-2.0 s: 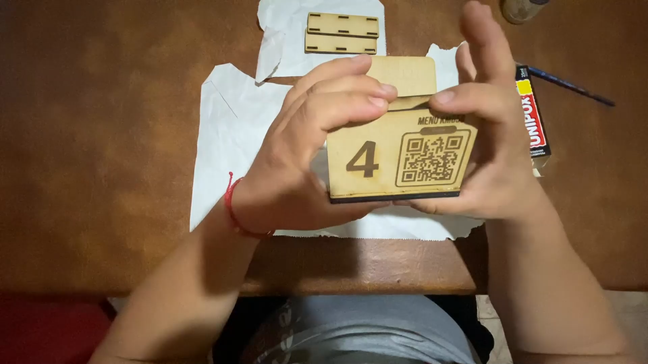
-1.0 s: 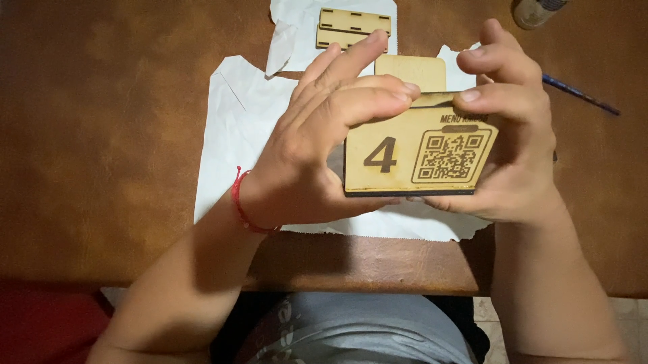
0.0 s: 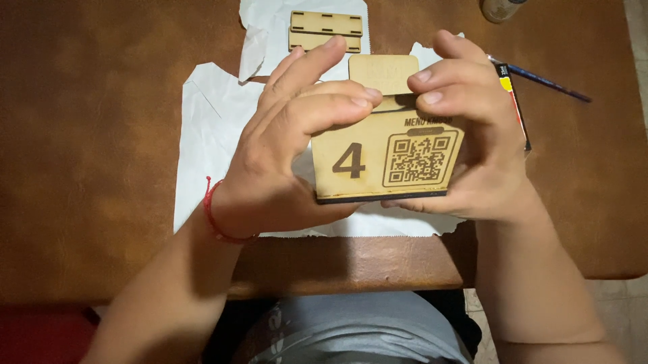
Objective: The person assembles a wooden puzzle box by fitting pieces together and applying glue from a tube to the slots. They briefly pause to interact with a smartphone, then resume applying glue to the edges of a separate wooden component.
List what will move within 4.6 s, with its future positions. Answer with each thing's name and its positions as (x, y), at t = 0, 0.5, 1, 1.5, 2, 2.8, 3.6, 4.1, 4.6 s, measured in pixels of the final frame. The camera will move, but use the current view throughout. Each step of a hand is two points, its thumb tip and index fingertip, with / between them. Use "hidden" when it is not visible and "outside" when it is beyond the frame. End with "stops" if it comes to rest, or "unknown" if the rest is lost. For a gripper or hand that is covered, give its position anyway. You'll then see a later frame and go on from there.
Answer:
wooden holder with QR code: (387, 152) (389, 152) (383, 126) (378, 141) (385, 152) (387, 155) (378, 132) (384, 128) (386, 132)
left hand: (380, 183)/(358, 112) (378, 177)/(360, 112) (361, 164)/(372, 79) (347, 168)/(380, 84) (352, 169)/(380, 93) (358, 160)/(377, 98) (369, 217)/(336, 41) (384, 191)/(365, 80) (370, 183)/(369, 84)
right hand: (396, 201)/(430, 105) (390, 206)/(438, 105) (376, 169)/(410, 84) (393, 192)/(408, 75) (377, 176)/(406, 98) (385, 173)/(408, 100) (404, 186)/(447, 76) (403, 175)/(441, 84) (407, 187)/(453, 93)

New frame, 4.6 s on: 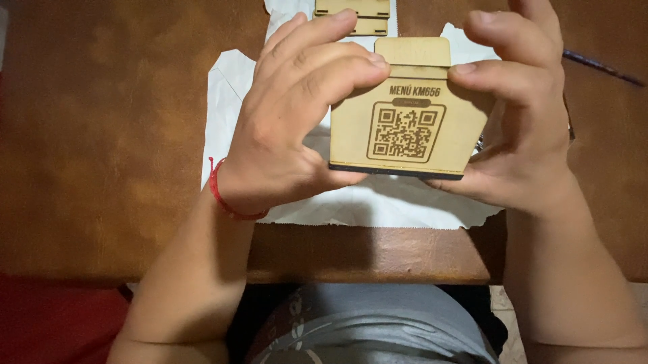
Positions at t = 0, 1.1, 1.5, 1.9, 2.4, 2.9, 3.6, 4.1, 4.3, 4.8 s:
wooden holder with QR code: (405, 121) (371, 130) (334, 136) (344, 173) (338, 173) stops
small white paper scrap: hidden hidden hidden hidden hidden (263, 41) (173, 102) (371, 287) (380, 294) (377, 279)
left hand: (385, 171)/(375, 71) (352, 121)/(349, 111) (325, 148)/(318, 145) (338, 182)/(330, 179) (302, 59)/(280, 23) (253, 41)/(266, 53) (153, 90)/(158, 81) (361, 318)/(378, 310) (378, 307)/(386, 315) (372, 275)/(371, 284)
right hand: (418, 174)/(464, 76) (381, 153)/(385, 109) (374, 203)/(377, 103) (429, 268)/(417, 235) (335, 66)/(341, 57) (281, 64)/(290, 63) (286, 41)/(282, 37) (375, 286)/(359, 278) (380, 299)/(365, 295) (383, 275)/(372, 267)

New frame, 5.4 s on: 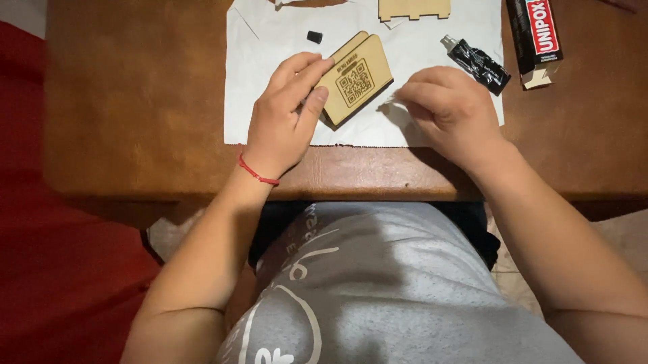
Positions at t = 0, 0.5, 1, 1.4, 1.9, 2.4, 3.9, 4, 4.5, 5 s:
small white paper scrap: (390, 100) (386, 83) hidden hidden hidden hidden hidden hidden (355, 105) (324, 132)
left hand: (320, 89)/(329, 64) (341, 129)/(327, 61) (342, 129)/(326, 61) (335, 131)/(327, 64) (339, 131)/(324, 64) (335, 129)/(324, 64) (341, 130)/(324, 63) (340, 130)/(324, 63) (345, 130)/(322, 65) (337, 122)/(322, 63)
right hand: (394, 108)/(399, 95) (400, 76)/(390, 73) (386, 89)/(374, 81) (376, 83)/(373, 76) (388, 85)/(377, 88) (354, 110)/(344, 110) (362, 106)/(354, 104) (358, 109)/(349, 109) (365, 102)/(354, 91) (343, 123)/(333, 129)

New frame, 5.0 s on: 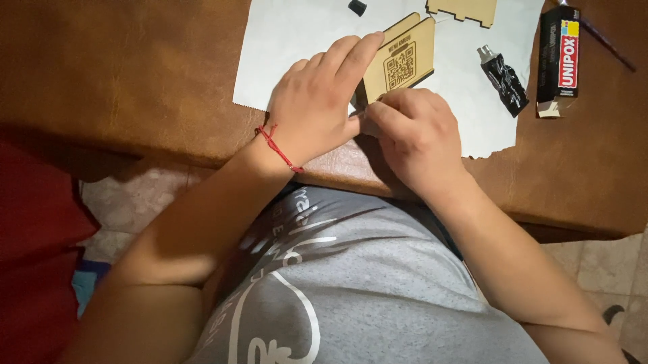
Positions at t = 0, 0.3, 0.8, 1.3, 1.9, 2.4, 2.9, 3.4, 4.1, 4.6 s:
wooden holder with QR code: (397, 61) (396, 62) (397, 64) (397, 64) (396, 64) (397, 65) (401, 65) (401, 64) (415, 85) (432, 85)
small white paper scrap: (361, 114) hidden hidden hidden hidden hidden hidden hidden (500, 86) (485, 108)
left hand: (369, 106)/(378, 37) (368, 114)/(378, 38) (364, 112)/(377, 39) (366, 113)/(377, 39) (366, 114)/(378, 39) (365, 115)/(378, 40) (364, 119)/(383, 44) (368, 118)/(384, 45) (373, 135)/(409, 75) (402, 85)/(405, 72)
right hand: (383, 109)/(373, 113) (395, 100)/(402, 92) (436, 65)/(429, 65) (427, 74)/(420, 72) (436, 67)/(425, 65) (443, 84)/(423, 73) (390, 103)/(381, 103) (394, 108)/(389, 93) (504, 90)/(508, 84) (489, 105)/(496, 98)

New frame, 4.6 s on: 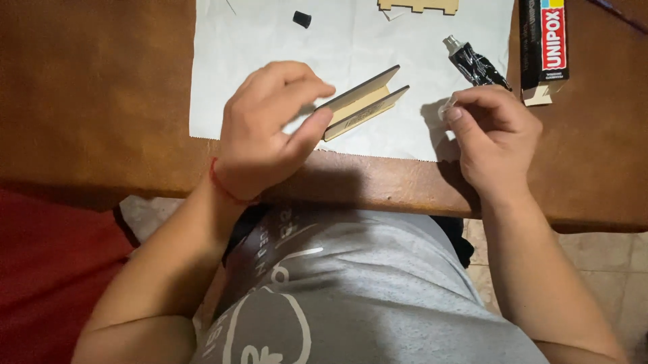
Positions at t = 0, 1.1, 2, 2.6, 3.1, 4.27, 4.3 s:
wooden holder with QR code: (359, 104) (372, 102) (393, 104) stops
small white paper scrap: (446, 109) (425, 116) (379, 73) (379, 84) (376, 84) hidden hidden
left hand: (325, 110)/(330, 94) (389, 119)/(383, 55) (398, 136)/(392, 57) (395, 132)/(391, 54) (393, 131)/(394, 52) stops
right hand: (450, 105)/(456, 98) (431, 118)/(431, 100) (402, 75)/(380, 83) (404, 93)/(390, 100) (387, 94)/(375, 89) (392, 65)/(382, 82) (392, 66)/(383, 82)

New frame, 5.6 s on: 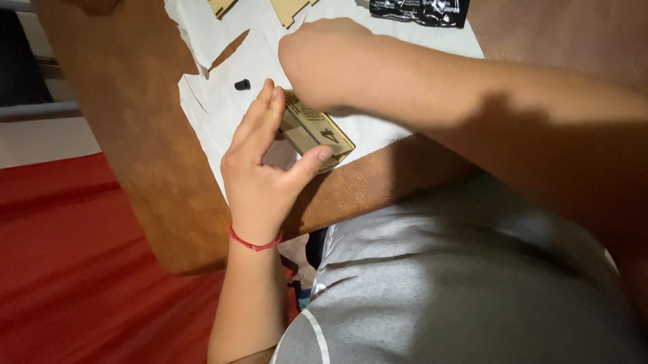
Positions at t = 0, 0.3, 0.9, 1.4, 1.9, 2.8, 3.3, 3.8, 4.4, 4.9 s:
wooden holder with QR code: (314, 128) (314, 129) (313, 127) (313, 128) (314, 129) (314, 130) (313, 130) (308, 130) (308, 130) (296, 148)
left hand: (329, 146)/(279, 89) (331, 147)/(280, 90) (328, 146)/(278, 90) (328, 144)/(278, 88) (328, 145)/(279, 89) (330, 148)/(279, 91) (332, 147)/(279, 91) (330, 147)/(277, 91) (329, 147)/(278, 93) (306, 184)/(252, 129)
right hand: (323, 81)/(318, 85) (321, 81)/(327, 82) (325, 78)/(323, 83) (327, 78)/(324, 86) (317, 89)/(331, 89) (324, 74)/(317, 82) (305, 87)/(313, 92) (354, 136)/(372, 141) (351, 142)/(374, 142) (391, 103)/(399, 115)

